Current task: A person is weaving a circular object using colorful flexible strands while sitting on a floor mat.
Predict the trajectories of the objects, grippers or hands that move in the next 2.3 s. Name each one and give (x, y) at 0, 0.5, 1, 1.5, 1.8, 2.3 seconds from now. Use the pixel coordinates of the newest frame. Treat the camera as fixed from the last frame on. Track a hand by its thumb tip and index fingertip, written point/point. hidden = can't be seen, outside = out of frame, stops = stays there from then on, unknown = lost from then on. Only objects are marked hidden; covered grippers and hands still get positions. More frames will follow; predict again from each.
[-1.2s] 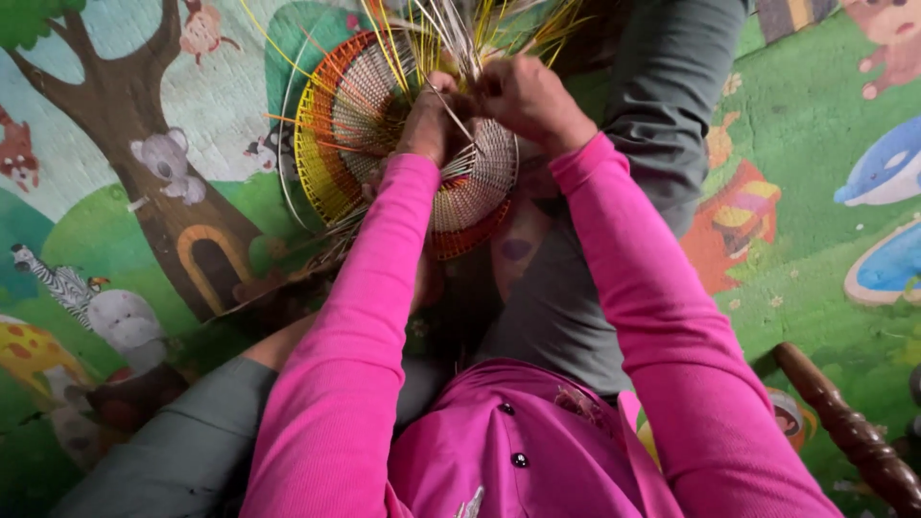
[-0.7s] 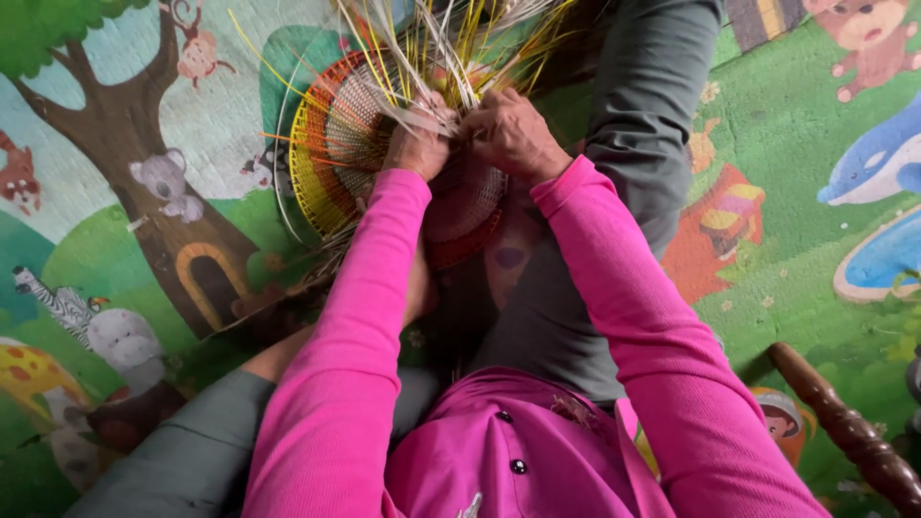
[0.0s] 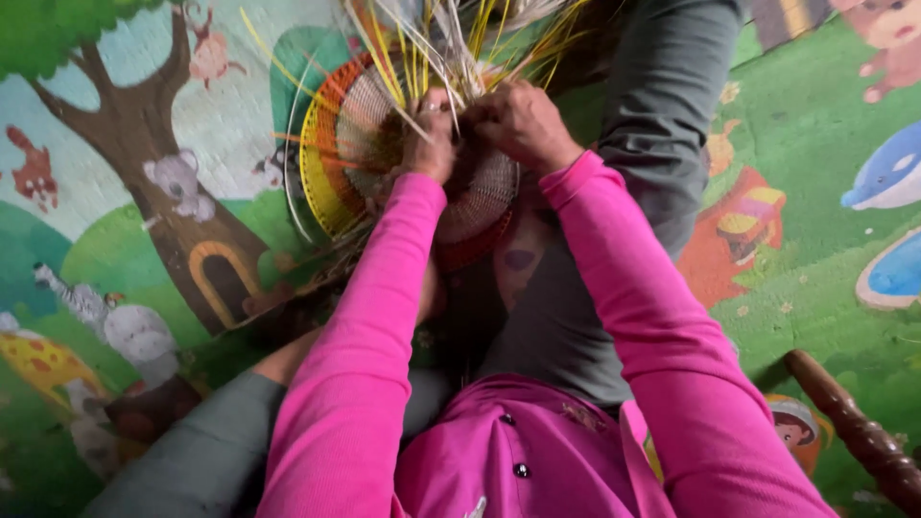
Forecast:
left hand: (441, 121)/(455, 104) (492, 132)/(463, 102) (458, 129)/(454, 94) (448, 129)/(453, 90) (459, 122)/(458, 99) (449, 135)/(448, 86)
right hand: (485, 120)/(474, 116) (478, 96)/(480, 96) (495, 130)/(486, 125) (493, 110)/(485, 112) (501, 128)/(488, 123) (492, 114)/(486, 110)

